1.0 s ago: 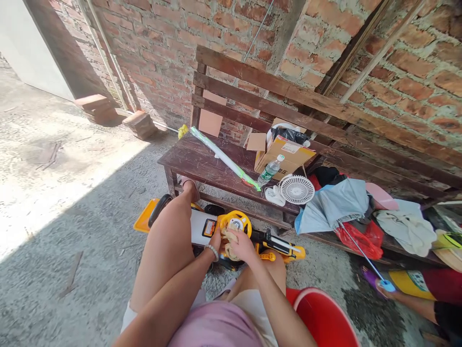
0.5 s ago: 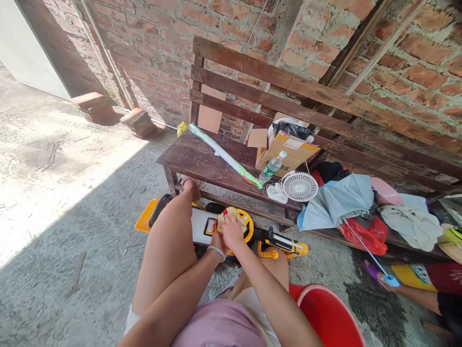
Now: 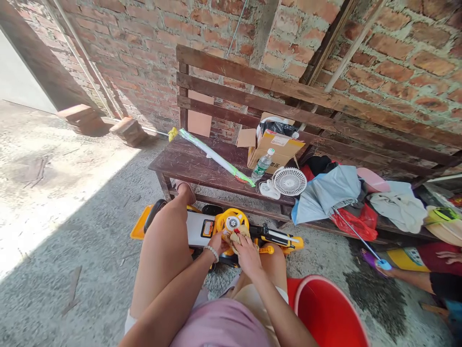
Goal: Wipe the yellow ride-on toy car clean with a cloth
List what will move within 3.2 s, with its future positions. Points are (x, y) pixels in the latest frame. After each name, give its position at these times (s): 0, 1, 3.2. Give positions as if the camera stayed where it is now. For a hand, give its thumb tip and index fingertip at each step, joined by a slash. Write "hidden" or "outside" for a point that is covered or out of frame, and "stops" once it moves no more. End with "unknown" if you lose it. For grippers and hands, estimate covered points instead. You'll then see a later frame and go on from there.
beige cleaning cloth: (239, 236) (236, 247) (242, 208)
right hand: (241, 249)/(231, 243) (239, 250)/(232, 239) (243, 221)/(240, 209)

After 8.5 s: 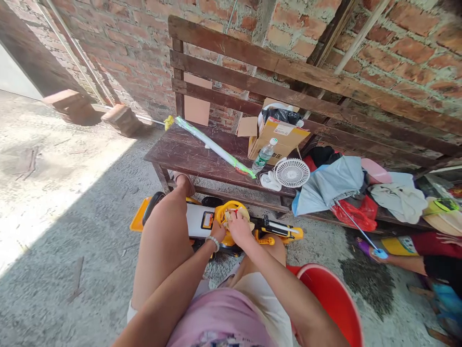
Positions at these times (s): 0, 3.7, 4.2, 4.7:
beige cleaning cloth: (238, 215) (242, 202) (244, 228) (240, 223)
right hand: (231, 224)/(229, 222) (247, 215)/(238, 206) (241, 234)/(239, 231) (243, 230)/(241, 210)

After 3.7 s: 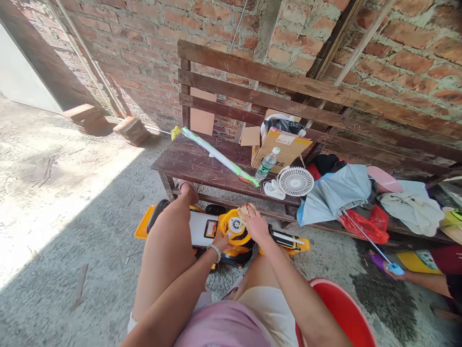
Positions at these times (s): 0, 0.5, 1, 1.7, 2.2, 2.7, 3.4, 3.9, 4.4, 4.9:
beige cleaning cloth: (245, 211) (247, 238) (244, 233) (249, 233) (238, 213) (231, 244) (279, 239) (296, 243) (316, 254) (302, 246)
left hand: (236, 228)/(229, 227) (234, 231)/(229, 231) (233, 229)/(228, 230) (233, 232)/(229, 232) (222, 227)/(231, 230) unknown
right hand: (251, 224)/(242, 214) (245, 243)/(243, 241) (247, 240)/(245, 219) (247, 245)/(245, 232) (239, 220)/(238, 208) (232, 253)/(225, 245) (282, 246)/(275, 227) (299, 258)/(296, 240) (319, 250)/(321, 245) (309, 243)/(308, 238)

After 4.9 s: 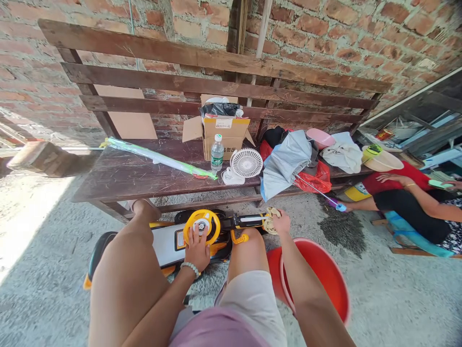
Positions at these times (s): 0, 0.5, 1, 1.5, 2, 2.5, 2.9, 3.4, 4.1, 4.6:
beige cleaning cloth: (271, 221) (278, 223) (273, 242) (272, 225) (265, 231) (266, 236) (263, 232) (256, 230) (264, 228) (272, 219)
right hand: (275, 216)/(275, 211) (281, 218)/(282, 214) (277, 234)/(276, 231) (275, 222)/(277, 217) (263, 227)/(264, 221) (267, 224)/(271, 223) (258, 230)/(255, 221) (254, 233)/(245, 225) (265, 230)/(262, 219) (280, 221)/(274, 212)

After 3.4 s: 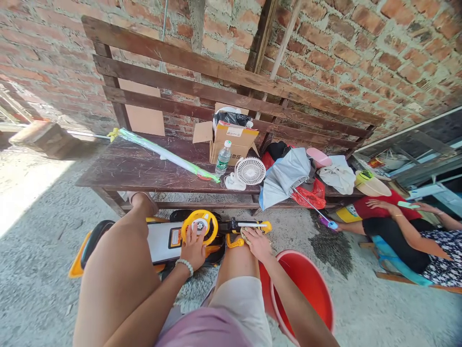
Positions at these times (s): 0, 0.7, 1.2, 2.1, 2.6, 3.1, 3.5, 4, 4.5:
beige cleaning cloth: (251, 235) (259, 235) (267, 226) (247, 223) (258, 226) (261, 233) (238, 241) (239, 245) hidden
right hand: (249, 238)/(241, 229) (260, 236)/(258, 226) (275, 229)/(270, 220) (245, 220)/(240, 217) (253, 220)/(251, 217) (259, 225)/(259, 219) (239, 238)/(239, 225) (239, 237)/(237, 230) unknown

